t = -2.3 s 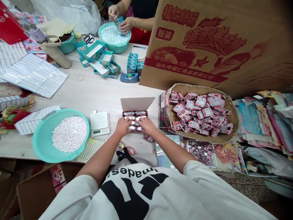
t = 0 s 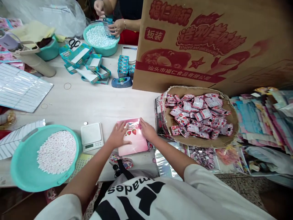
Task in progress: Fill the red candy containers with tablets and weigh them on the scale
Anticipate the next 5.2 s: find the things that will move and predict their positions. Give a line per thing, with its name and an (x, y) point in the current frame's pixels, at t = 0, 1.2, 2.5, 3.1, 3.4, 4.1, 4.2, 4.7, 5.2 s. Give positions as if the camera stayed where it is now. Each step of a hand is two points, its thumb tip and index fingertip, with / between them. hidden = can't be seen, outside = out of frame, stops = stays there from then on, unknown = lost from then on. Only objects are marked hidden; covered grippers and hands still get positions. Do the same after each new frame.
pink strawberry display box: (131, 136) (130, 130) (130, 130) (129, 130) (129, 130) stops
left hand: (129, 141)/(127, 125) (125, 142)/(127, 133) (124, 142)/(127, 133) (122, 141)/(124, 132) (129, 143)/(129, 130) (131, 139)/(135, 131) (131, 139)/(135, 131) (122, 141)/(127, 132) (122, 133)/(120, 127)
right hand: (142, 128)/(138, 121) (144, 138)/(138, 133) (147, 138)/(140, 134) (146, 137)/(138, 135) (144, 138)/(138, 135) (143, 139)/(138, 137) (142, 139)/(138, 137) (139, 139)/(137, 141) (137, 129)/(139, 128)

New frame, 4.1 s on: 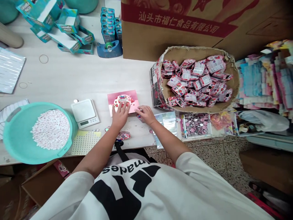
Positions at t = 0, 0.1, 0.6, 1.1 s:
left hand: (127, 113)/(131, 104) (127, 113)/(130, 104) (118, 116)/(122, 107) (116, 106)/(114, 102)
right hand: (140, 112)/(134, 110) (139, 112)/(134, 110) (136, 113)/(133, 115) (132, 101)/(134, 102)

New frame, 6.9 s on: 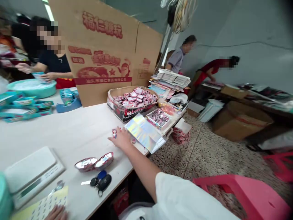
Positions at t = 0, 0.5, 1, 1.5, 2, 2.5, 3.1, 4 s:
red oval candy container: (115, 133) (118, 131) (125, 136) (121, 139) (108, 118) (110, 114) hidden hidden
red oval candy container: (86, 164) (86, 164) (86, 164) (89, 164) (87, 152) (112, 123) (115, 120) hidden
red oval candy container: (104, 161) (104, 161) (104, 161) (104, 161) (104, 161) (104, 161) (107, 155) (113, 124)
right hand: (110, 138)/(118, 126) (122, 128)/(117, 129) (127, 134)/(123, 134) (121, 142)/(118, 134) (112, 120)/(109, 118) (113, 114)/(106, 111) (114, 153)/(110, 150) (117, 123)/(115, 120)

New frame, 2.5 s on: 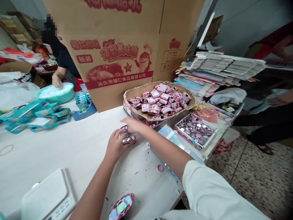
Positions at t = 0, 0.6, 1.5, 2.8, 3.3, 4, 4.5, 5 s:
red oval candy container: (129, 140) (131, 133) hidden (129, 133) stops
red oval candy container: (121, 207) (123, 195) (130, 141) (133, 139) stops
holographic sticker sheet: (179, 145) (179, 145) (179, 145) (166, 151) (165, 149) (169, 85) (155, 102) (155, 102)
bunch of keys with black and blue fobs: outside outside hidden hidden hidden (136, 168) (143, 192) (139, 208)
pair of red oval candy containers: hidden hidden hidden hidden hidden (171, 139) (166, 136) (164, 137)
left hand: (128, 144)/(127, 135) (132, 138)/(128, 126) unknown
right hand: (128, 128)/(120, 123) (133, 195)/(128, 189) (134, 140)/(132, 136) (185, 160)/(192, 149) (186, 157)/(189, 147) (196, 95)/(198, 90) (179, 141)/(165, 136) (171, 143)/(161, 131)

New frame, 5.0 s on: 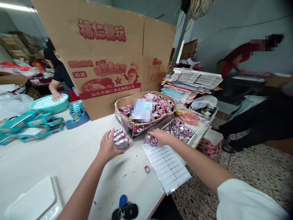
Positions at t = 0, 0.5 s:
pair of red oval candy containers: (151, 140) (128, 153)
left hand: (123, 152)/(114, 130) (125, 135)/(121, 128)
right hand: (157, 145)/(148, 135) (134, 157)/(124, 147)

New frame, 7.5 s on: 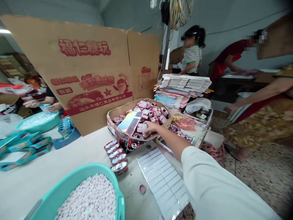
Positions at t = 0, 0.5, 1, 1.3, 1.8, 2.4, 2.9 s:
red candy container with round opening: (142, 128) (130, 140) (97, 174) outside outside outside outside
red candy container with round opening: hidden hidden (108, 167) outside (141, 196) (123, 185) (123, 185)

